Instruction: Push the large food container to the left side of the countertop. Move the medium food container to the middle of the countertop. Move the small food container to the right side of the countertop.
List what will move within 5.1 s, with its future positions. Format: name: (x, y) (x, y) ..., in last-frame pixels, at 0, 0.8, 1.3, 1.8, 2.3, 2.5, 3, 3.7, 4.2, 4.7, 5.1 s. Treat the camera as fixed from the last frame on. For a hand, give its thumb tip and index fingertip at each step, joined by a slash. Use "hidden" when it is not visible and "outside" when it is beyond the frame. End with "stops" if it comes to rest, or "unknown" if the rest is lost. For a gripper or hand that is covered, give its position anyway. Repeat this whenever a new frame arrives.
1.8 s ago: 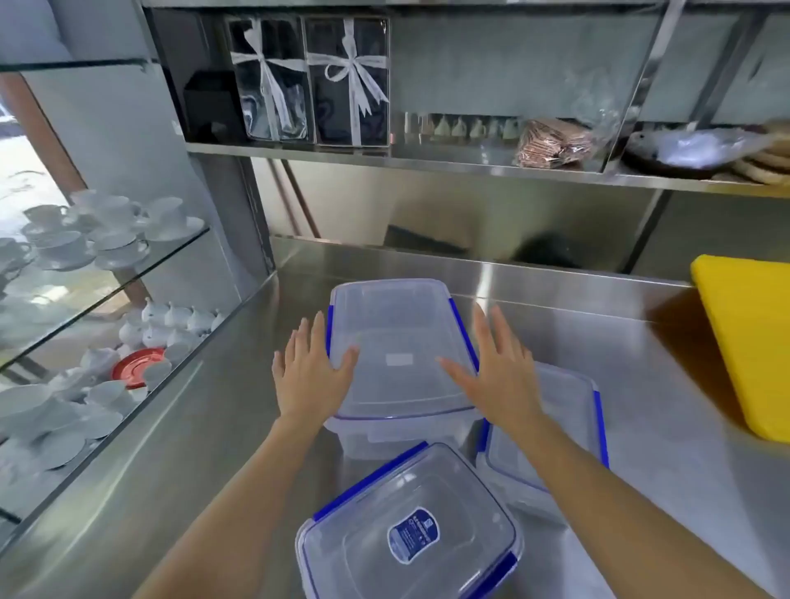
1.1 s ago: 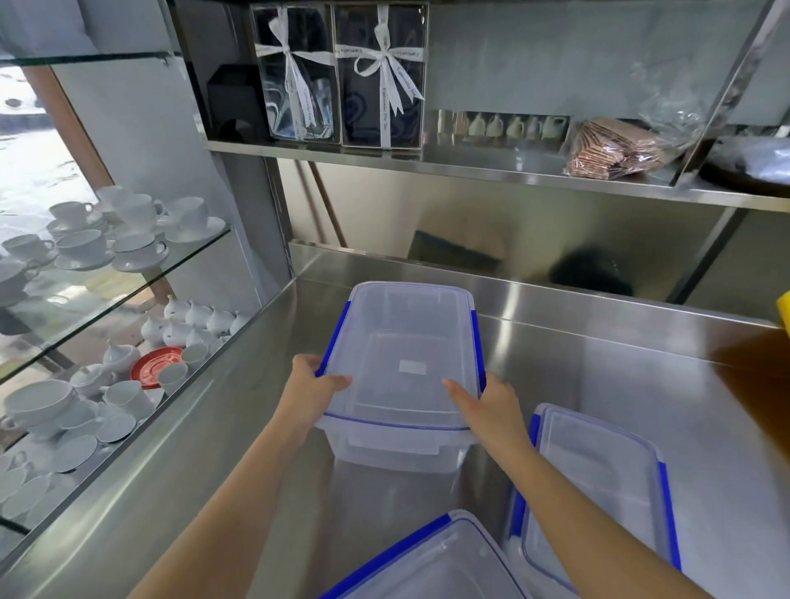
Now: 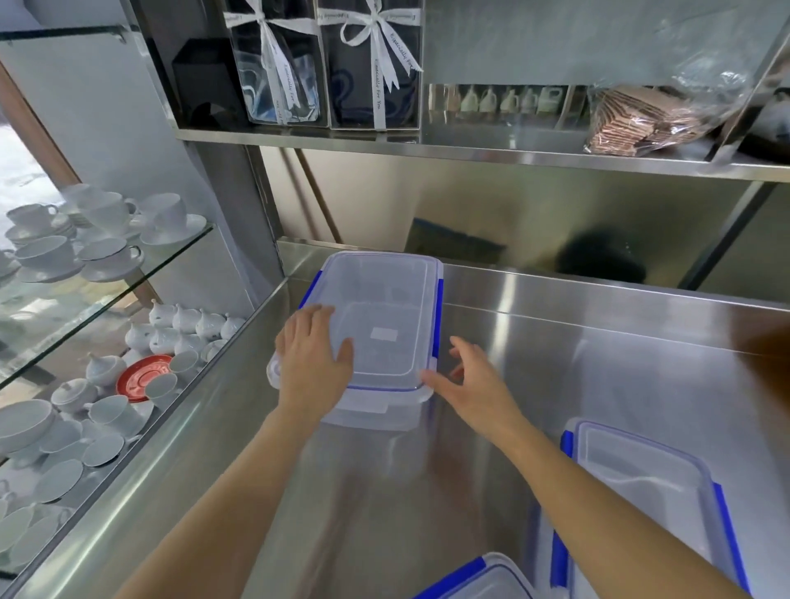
plain smaller clear container with blue clips: (644, 513) (621, 530) (559, 411) (525, 356) (527, 348) stops
clear food container with blue label: (481, 584) (481, 584) (481, 584) (481, 584) (481, 584) (481, 584) (481, 584) outside (531, 567) (542, 577) (617, 547)
left hand: (347, 337)/(331, 310) (609, 552)/(588, 515) (536, 421)/(517, 396) (505, 360)/(483, 331) (512, 365)/(483, 331) (510, 402)/(489, 365) (437, 549)/(407, 506) outside (558, 585)/(516, 483) outside/(478, 571) (604, 590)/(556, 554)
right hand: (417, 369)/(440, 333) (675, 499)/(696, 502) (609, 411)/(620, 387) (566, 362)/(565, 339) (564, 353)/(597, 333) (553, 385)/(578, 353) (499, 558)/(493, 514) (522, 576)/(513, 522) outside outside (704, 577)/(697, 548)

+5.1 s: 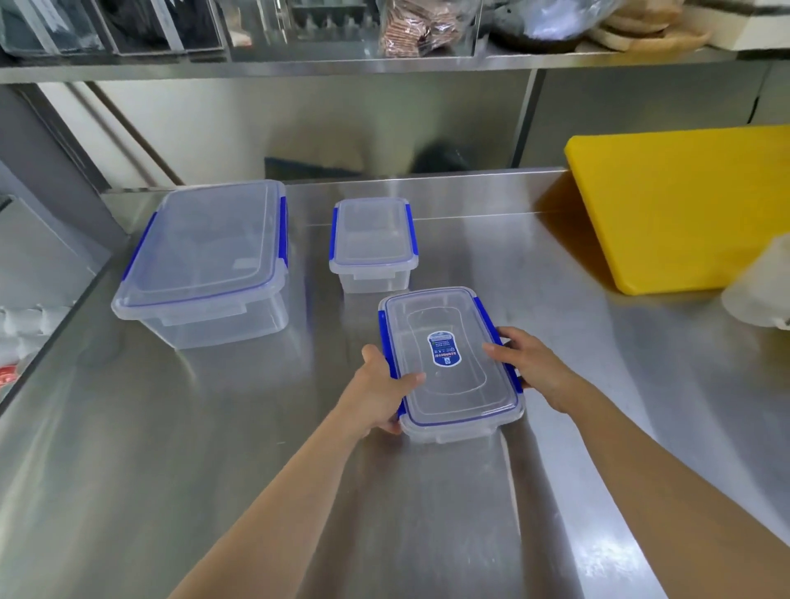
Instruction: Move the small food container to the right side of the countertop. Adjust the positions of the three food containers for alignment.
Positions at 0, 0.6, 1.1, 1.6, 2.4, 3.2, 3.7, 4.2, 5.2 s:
plain smaller clear container with blue clips: (373, 241) (373, 241) (373, 241) (373, 241) (373, 241) (391, 227) stops
clear food container with blue label: (447, 358) (477, 285) (468, 244) (467, 235) (522, 225) stops
left hand: (420, 370)/(392, 364) (490, 320)/(445, 267) (474, 262)/(437, 231) (476, 250)/(447, 230) (508, 235)/(488, 217) (377, 239)/(365, 231) (375, 238)/(358, 230) (181, 243)/(126, 247) (153, 260)/(111, 271)
right hand: (482, 343)/(482, 331) (514, 256)/(513, 261) (504, 214)/(503, 221) (484, 228)/(496, 213) (545, 209)/(562, 195) (401, 258)/(415, 222) (401, 258)/(414, 220) (289, 282)/(293, 226) (233, 309)/(246, 248)

